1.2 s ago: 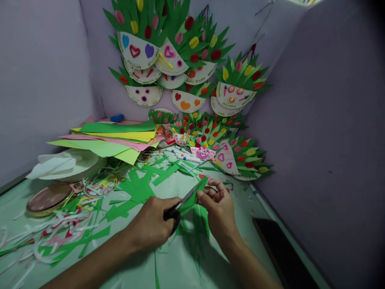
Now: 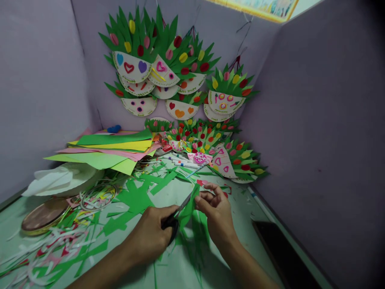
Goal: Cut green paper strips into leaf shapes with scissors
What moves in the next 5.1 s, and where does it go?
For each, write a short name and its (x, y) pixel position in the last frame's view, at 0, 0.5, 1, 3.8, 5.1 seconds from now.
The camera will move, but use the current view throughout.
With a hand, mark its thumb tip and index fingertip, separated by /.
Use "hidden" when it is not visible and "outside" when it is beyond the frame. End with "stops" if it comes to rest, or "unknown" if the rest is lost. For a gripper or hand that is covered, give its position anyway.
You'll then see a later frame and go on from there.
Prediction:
black-handled scissors: (175, 216) (176, 215) (174, 217) (166, 203) (180, 221)
green paper strip: (188, 206) (186, 210) (186, 214) hidden hidden
green paper strip: (163, 183) (163, 183) (163, 183) (192, 199) (207, 189)
left hand: (173, 230)/(183, 229) (174, 230)/(183, 228) (173, 230)/(185, 228) (179, 212)/(172, 198) (176, 233)/(182, 226)
right hand: (196, 195)/(206, 188) (194, 197)/(205, 192) (194, 198)/(206, 191) (187, 202)/(195, 204) (193, 204)/(200, 194)

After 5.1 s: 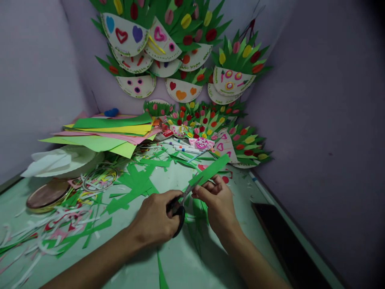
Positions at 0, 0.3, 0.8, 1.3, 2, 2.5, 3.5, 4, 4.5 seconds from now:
black-handled scissors: (181, 201) (181, 201) (180, 202) (180, 203) (180, 202) (180, 202) (178, 200) (178, 200) (174, 191)
green paper strip: (209, 171) (210, 171) (212, 171) (210, 172) (212, 173) (211, 173) (205, 179) (204, 180) (189, 192)
left hand: (177, 212)/(183, 206) (177, 212)/(180, 210) (180, 211)/(185, 214) (181, 212)/(185, 215) (180, 212)/(185, 216) (181, 212)/(185, 216) (177, 211)/(182, 215) (181, 213)/(186, 214) (184, 206)/(184, 189)
right hand: (194, 186)/(201, 177) (195, 186)/(202, 177) (195, 185)/(202, 176) (203, 179)/(211, 171) (202, 179)/(209, 171) (201, 180)/(208, 171) (200, 181)/(208, 169) (199, 181)/(208, 170) (187, 190)/(198, 179)

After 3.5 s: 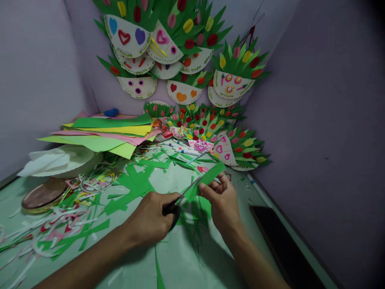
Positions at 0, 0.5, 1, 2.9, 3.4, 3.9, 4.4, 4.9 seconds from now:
black-handled scissors: (177, 202) (177, 202) (174, 192) (177, 201) stops
green paper strip: (205, 181) (204, 182) (189, 193) (194, 190) (192, 189) (192, 189) (192, 193) (190, 197)
left hand: (176, 213)/(181, 217) (180, 215)/(185, 216) (184, 208)/(183, 191) (179, 215)/(183, 214) (173, 214)/(181, 210) (176, 212)/(182, 211) stops
right hand: (200, 183)/(208, 171) (199, 183)/(207, 173) (187, 192)/(197, 181) (197, 185)/(208, 177) (193, 187)/(204, 179) (192, 187)/(203, 180) (198, 184)/(208, 177) (195, 186)/(207, 178)

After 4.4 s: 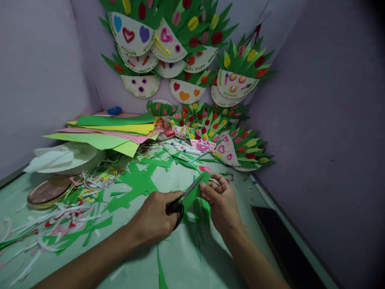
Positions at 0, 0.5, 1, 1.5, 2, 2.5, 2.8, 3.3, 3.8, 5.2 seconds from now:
black-handled scissors: (180, 201) (180, 201) (179, 200) (180, 200) (175, 192) (173, 189) (171, 186) (172, 186) (181, 200) (180, 200)
green paper strip: (194, 192) (192, 196) (190, 200) (190, 201) (188, 191) (173, 213) (191, 194) (195, 184) (219, 175) (211, 174)
left hand: (181, 213)/(186, 214) (180, 213)/(187, 212) (177, 212)/(186, 212) (182, 213)/(188, 214) (184, 203)/(184, 192) unknown
right hand: (201, 183)/(211, 176) (198, 185)/(210, 178) (197, 186)/(208, 178) (196, 186)/(207, 179) (189, 192)/(198, 183) (185, 218)/(182, 198) (196, 188)/(204, 174) (185, 195)/(195, 184) (206, 179)/(216, 177) (202, 182)/(213, 175)

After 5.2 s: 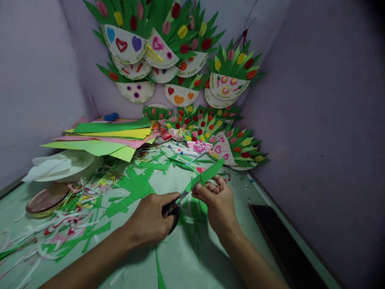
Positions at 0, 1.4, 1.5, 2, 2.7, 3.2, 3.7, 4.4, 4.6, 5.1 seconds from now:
black-handled scissors: (177, 202) (168, 196) (169, 197) (173, 202) (174, 202) (173, 203) (174, 202) (173, 204) (174, 203) (171, 206)
green paper strip: (206, 175) (194, 174) (196, 172) (199, 180) (197, 181) (196, 181) (196, 186) (193, 187) (193, 186) (190, 191)
left hand: (175, 214)/(181, 212) (167, 207)/(172, 211) (172, 208)/(173, 213) (171, 210)/(179, 213) (170, 211)/(179, 213) (171, 211)/(176, 216) (173, 212)/(179, 214) (174, 212)/(181, 215) (174, 212)/(179, 217) (169, 213)/(176, 216)
right hand: (196, 183)/(208, 176) (226, 168)/(240, 163) (212, 173)/(218, 167) (195, 185)/(204, 175) (192, 187)/(202, 176) (193, 187)/(203, 177) (196, 184)/(206, 175) (193, 186)/(203, 178) (197, 183)/(207, 175) (198, 183)/(209, 175)

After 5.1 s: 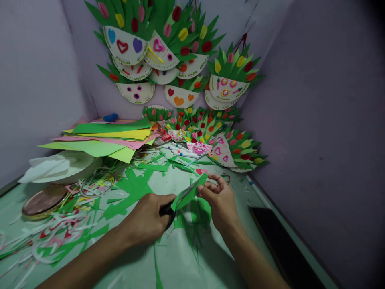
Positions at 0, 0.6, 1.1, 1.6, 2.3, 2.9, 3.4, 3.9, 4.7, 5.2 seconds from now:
black-handled scissors: (171, 208) (172, 204) (173, 204) (173, 205) (174, 205) (174, 208) (173, 214) (155, 188) (153, 187) (155, 184)
green paper strip: (189, 193) (188, 198) (189, 196) (187, 198) (190, 202) (191, 203) (192, 208) hidden hidden hidden
green paper strip: hidden hidden hidden hidden hidden hidden hidden (167, 161) (179, 167) (167, 198)
left hand: (168, 216)/(176, 219) (168, 216)/(178, 216) (170, 217)/(181, 219) (169, 217)/(185, 215) (170, 217)/(180, 220) (176, 219)/(176, 225) (177, 223)/(185, 211) (163, 192)/(166, 186) (166, 189)/(161, 180) (170, 190)/(162, 178)
right hand: (198, 186)/(209, 177) (196, 188)/(207, 177) (199, 183)/(209, 175) (198, 185)/(209, 177) (198, 185)/(209, 177) (197, 187)/(207, 178) (199, 190)/(205, 179) (172, 168)/(171, 163) (176, 173)/(184, 179) (173, 202)/(174, 204)

